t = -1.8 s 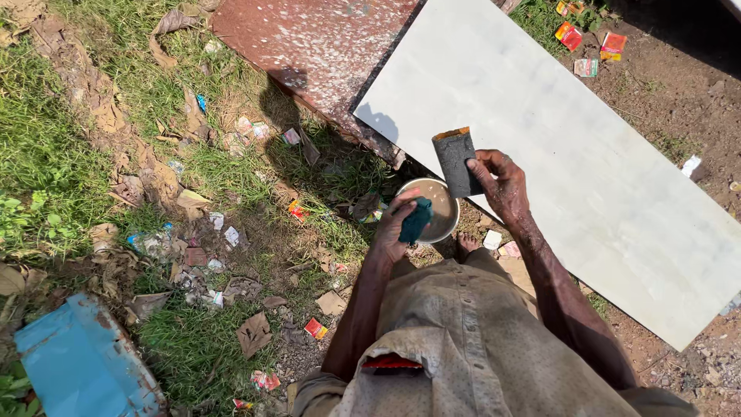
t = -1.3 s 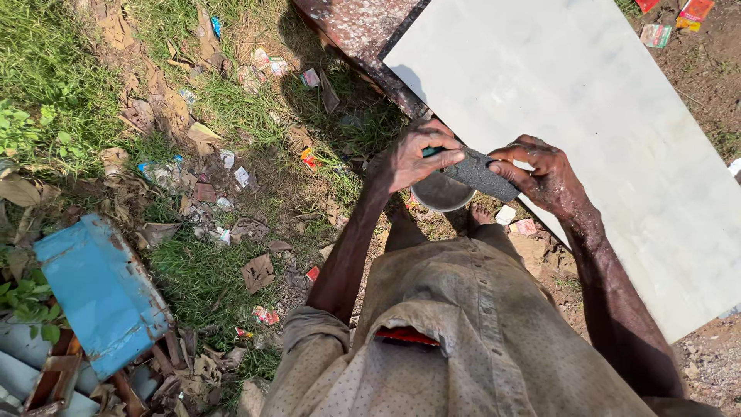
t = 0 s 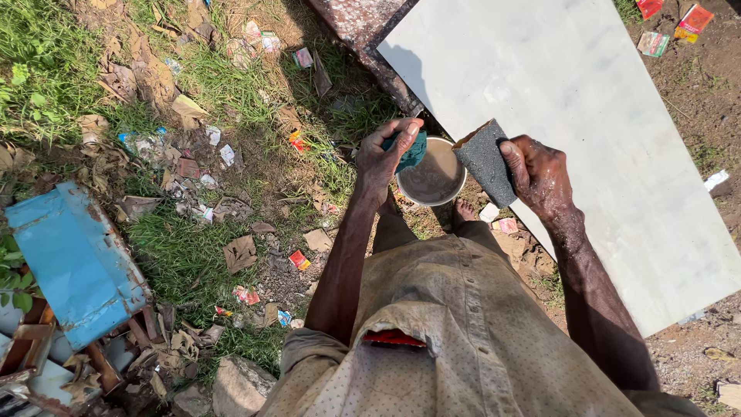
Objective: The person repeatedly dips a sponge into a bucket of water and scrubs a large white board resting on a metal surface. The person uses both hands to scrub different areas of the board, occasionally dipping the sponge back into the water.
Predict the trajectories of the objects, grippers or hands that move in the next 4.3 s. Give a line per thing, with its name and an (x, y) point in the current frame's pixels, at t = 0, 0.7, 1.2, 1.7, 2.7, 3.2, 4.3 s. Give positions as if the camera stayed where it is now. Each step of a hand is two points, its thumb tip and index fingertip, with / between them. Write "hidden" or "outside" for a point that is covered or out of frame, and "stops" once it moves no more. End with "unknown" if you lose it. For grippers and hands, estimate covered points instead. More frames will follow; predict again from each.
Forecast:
dark gray sandpaper block: (487, 163) (482, 164) (492, 151) (480, 148) (473, 157) (478, 156) (444, 186)
teal sponge: (410, 149) (448, 183) (451, 187) (443, 164) (444, 182) (456, 202) (433, 201)
left hand: (414, 132)/(418, 124) (477, 176)/(471, 174) (480, 187)/(464, 190) (472, 163)/(458, 163) (462, 157)/(450, 171) (475, 181)/(453, 196) (437, 194)/(433, 193)
right hand: (501, 148)/(502, 157) (505, 150)/(503, 164) (513, 143)/(505, 159) (504, 140)/(495, 155) (494, 144)/(492, 165) (498, 143)/(494, 165) (445, 193)/(436, 167)

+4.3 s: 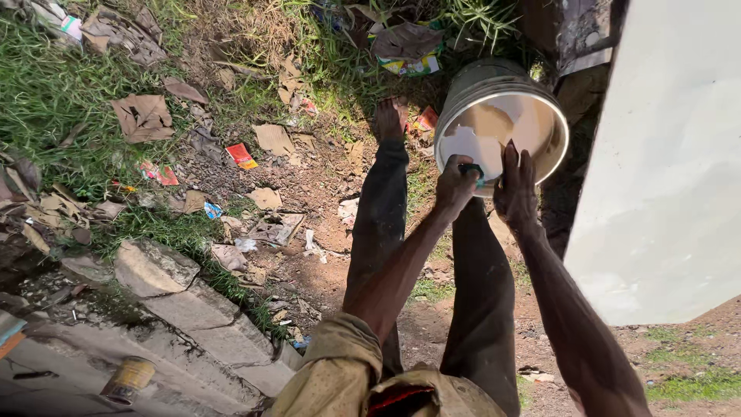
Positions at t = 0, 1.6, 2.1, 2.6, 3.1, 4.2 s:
dark gray sandpaper block: (505, 168) hidden outside outside outside outside
teal sponge: (472, 173) outside outside outside outside outside
left hand: (484, 168)/(476, 158) outside (722, 13)/outside (718, 18)/outside (708, 39)/outside outside

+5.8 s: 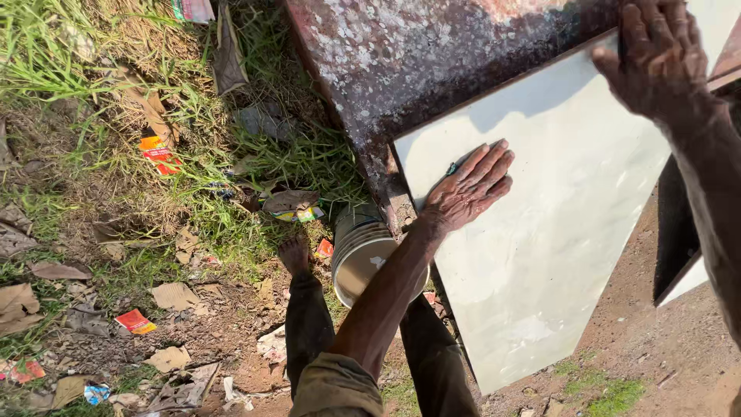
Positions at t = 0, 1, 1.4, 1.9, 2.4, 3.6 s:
dark gray sandpaper block: (624, 41) (580, 75) (612, 53) (636, 45) (666, 24) hidden
teal sponge: (454, 169) (444, 176) (442, 176) stops
left hand: (499, 190)/(515, 163) (464, 191)/(485, 176) (464, 189)/(483, 174) (463, 187)/(480, 173) (459, 190)/(478, 175) (459, 193)/(480, 176)
right hand: (573, 79)/(603, 27) (593, 59)/(617, 15) (589, 69)/(621, 22) (610, 58)/outside (623, 48)/outside unknown

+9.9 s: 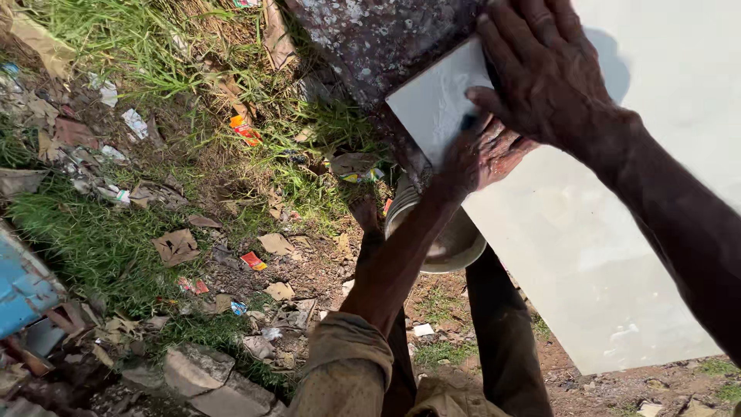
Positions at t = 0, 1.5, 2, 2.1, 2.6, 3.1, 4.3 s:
dark gray sandpaper block: (493, 72) outside (415, 232) (443, 246) (534, 156) outside outside
teal sponge: (469, 122) (490, 116) (409, 247) (401, 247) (425, 233) (657, 82) (637, 1)
left hand: (525, 147)/(544, 114) (528, 138)/(552, 109) (421, 247)/(414, 235) (415, 245)/(406, 234) (433, 214)/(434, 206) (664, 97)/(704, 52) (655, 31)/outside
right hand: (478, 104)/(489, 33) (563, 32)/outside (426, 249)/(417, 219) (436, 249)/(433, 224) (424, 221)/(424, 206) (646, 2)/outside outside

